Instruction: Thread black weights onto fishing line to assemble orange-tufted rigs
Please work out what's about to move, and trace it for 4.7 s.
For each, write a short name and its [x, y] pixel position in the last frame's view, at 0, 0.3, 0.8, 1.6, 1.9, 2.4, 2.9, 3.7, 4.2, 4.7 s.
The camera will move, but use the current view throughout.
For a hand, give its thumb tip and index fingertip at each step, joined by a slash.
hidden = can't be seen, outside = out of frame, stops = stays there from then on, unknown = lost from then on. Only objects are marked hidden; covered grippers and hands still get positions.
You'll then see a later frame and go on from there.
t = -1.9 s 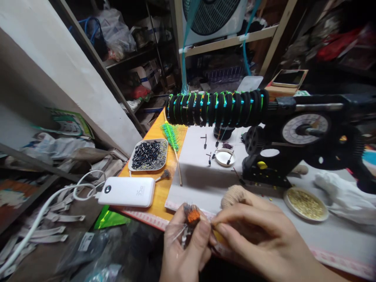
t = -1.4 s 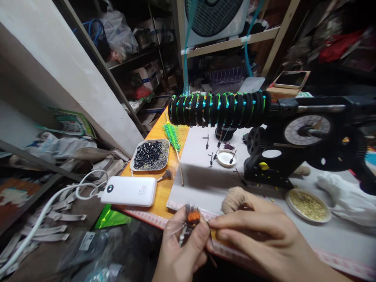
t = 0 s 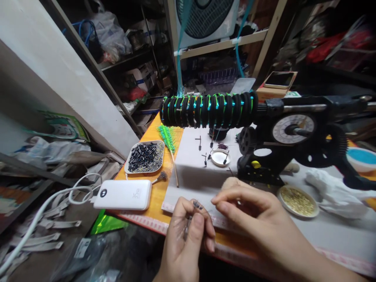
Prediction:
bundle of gray beads on wires: [196, 205] [193, 211] [194, 212] [196, 216] [197, 215] [205, 214] [125, 187] [161, 189] [182, 190] [194, 211]
left hand: [197, 212]/[203, 229] [193, 219]/[198, 233] [193, 221]/[196, 236] [196, 223]/[199, 240] [197, 222]/[198, 238] [203, 220]/[206, 236] [136, 175]/[134, 184] [154, 165]/[149, 167] [192, 202]/[186, 206] [217, 226]/[204, 231]
right hand: [215, 202]/[212, 212] [218, 204]/[212, 216] [219, 207]/[214, 220] [219, 205]/[213, 217] [218, 207]/[212, 218] [213, 217]/[208, 227] [216, 217]/[221, 234] [207, 220]/[209, 236] [204, 227]/[216, 228] [217, 254]/[232, 253]

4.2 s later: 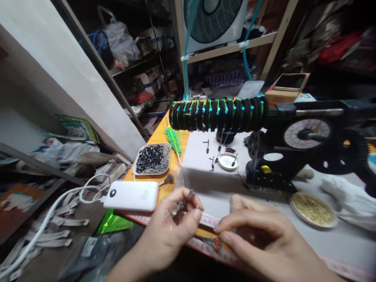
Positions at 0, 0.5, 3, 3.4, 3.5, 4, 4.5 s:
bundle of gray beads on wires: [191, 193] [203, 215] hidden [178, 224] [193, 218] [212, 223] [195, 216]
left hand: [201, 205]/[194, 209] [228, 232]/[214, 236] unknown
right hand: [213, 231]/[226, 234] [227, 261]/[243, 261] [221, 270]/[195, 246] [222, 252]/[220, 271] [224, 237]/[227, 254] [220, 227]/[217, 237] [225, 229]/[215, 224]

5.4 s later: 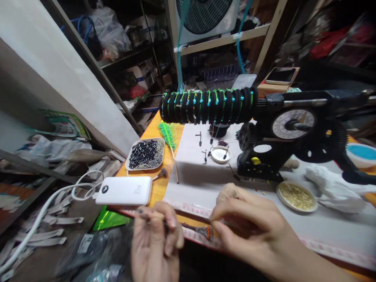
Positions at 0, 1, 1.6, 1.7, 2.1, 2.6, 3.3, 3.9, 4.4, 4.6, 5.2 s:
orange-tufted bundle of beads on wires: [207, 233] [192, 207] [208, 215] [206, 215] [200, 212] [180, 207] [193, 233] [163, 201] [198, 203] stops
bundle of gray beads on wires: [145, 217] [179, 203] [198, 215] [197, 215] [192, 210] [171, 204] [183, 234] [155, 201] [182, 195] [200, 205] [198, 206]
left hand: [159, 211]/[159, 224] [195, 207]/[192, 214] [202, 217]/[202, 227] [203, 216]/[202, 224] [203, 213]/[200, 218] [190, 209]/[188, 219] [194, 229]/[194, 233] [172, 200]/[175, 203] [180, 202]/[184, 208] [194, 210]/[201, 222] [192, 212]/[197, 227]
right hand: [220, 220]/[219, 233] [213, 213]/[208, 223] [217, 214]/[215, 222] [217, 212]/[212, 220] [217, 213]/[214, 223] [216, 213]/[205, 218] [211, 215]/[206, 225] [219, 211]/[223, 222] [210, 209]/[209, 220] [214, 203]/[212, 214] [219, 203]/[215, 210]

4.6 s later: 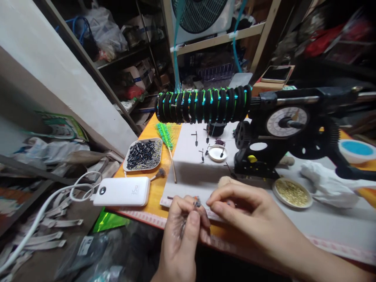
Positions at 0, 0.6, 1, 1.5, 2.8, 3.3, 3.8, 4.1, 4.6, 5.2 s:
bundle of gray beads on wires: [197, 204] [194, 206] [199, 210] [201, 216] [186, 250] [179, 260] [190, 234] [194, 222] [203, 220] [196, 217]
left hand: [191, 209]/[197, 221] [188, 212]/[193, 226] [193, 215]/[197, 228] [190, 221]/[195, 231] [180, 253]/[185, 255] [174, 255]/[179, 259] [144, 249]/[147, 253] [188, 225]/[193, 239] [198, 227]/[203, 238] [189, 223]/[192, 237]
right hand: [210, 202]/[208, 212] [215, 202]/[211, 208] [216, 205]/[212, 212] [209, 221]/[203, 229] [211, 246]/[203, 250] [219, 247]/[195, 233] [217, 214]/[212, 227] [209, 223]/[213, 237] [206, 217]/[204, 230] [212, 212]/[208, 224]

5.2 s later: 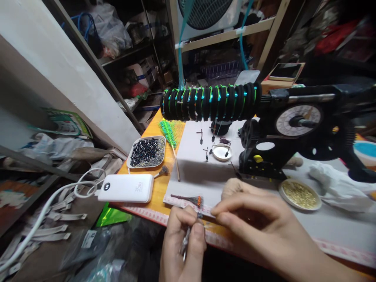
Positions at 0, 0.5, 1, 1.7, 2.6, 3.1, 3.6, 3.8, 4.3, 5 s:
bundle of gray beads on wires: [200, 215] [207, 214] [202, 212] [181, 226] [115, 171] [128, 172] [144, 174] [151, 175] [181, 194] [182, 196]
small black weight: hidden hidden hidden hidden hidden hidden hidden hidden [201, 207] [203, 216]
left hand: [193, 221]/[196, 235] [199, 221]/[201, 233] [195, 220]/[200, 230] [180, 230]/[182, 239] [132, 167]/[131, 166] [146, 151]/[144, 152] [149, 153]/[146, 154] [171, 179]/[161, 182] [204, 207]/[197, 209] [199, 208]/[197, 210]
right hand: [218, 211]/[213, 222] [220, 210]/[216, 220] [213, 216]/[208, 222] [221, 234]/[215, 246] [214, 227]/[220, 246] unknown

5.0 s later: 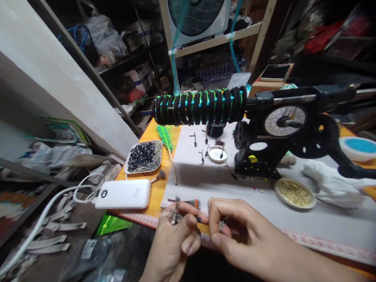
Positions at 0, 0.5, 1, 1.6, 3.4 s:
bundle of gray beads on wires: [177, 200] [178, 202] [177, 202] [177, 204] [171, 226]
small black weight: [199, 220] [202, 224] [202, 224] [202, 224] [215, 217]
left hand: [194, 211]/[193, 214] [201, 216]/[198, 217] [201, 217]/[197, 216] [204, 217]/[197, 217] [205, 245]/[196, 211]
right hand: [207, 245]/[222, 243] [211, 253]/[223, 249] [205, 250]/[221, 248] [201, 246]/[220, 246] [228, 214]/[215, 218]

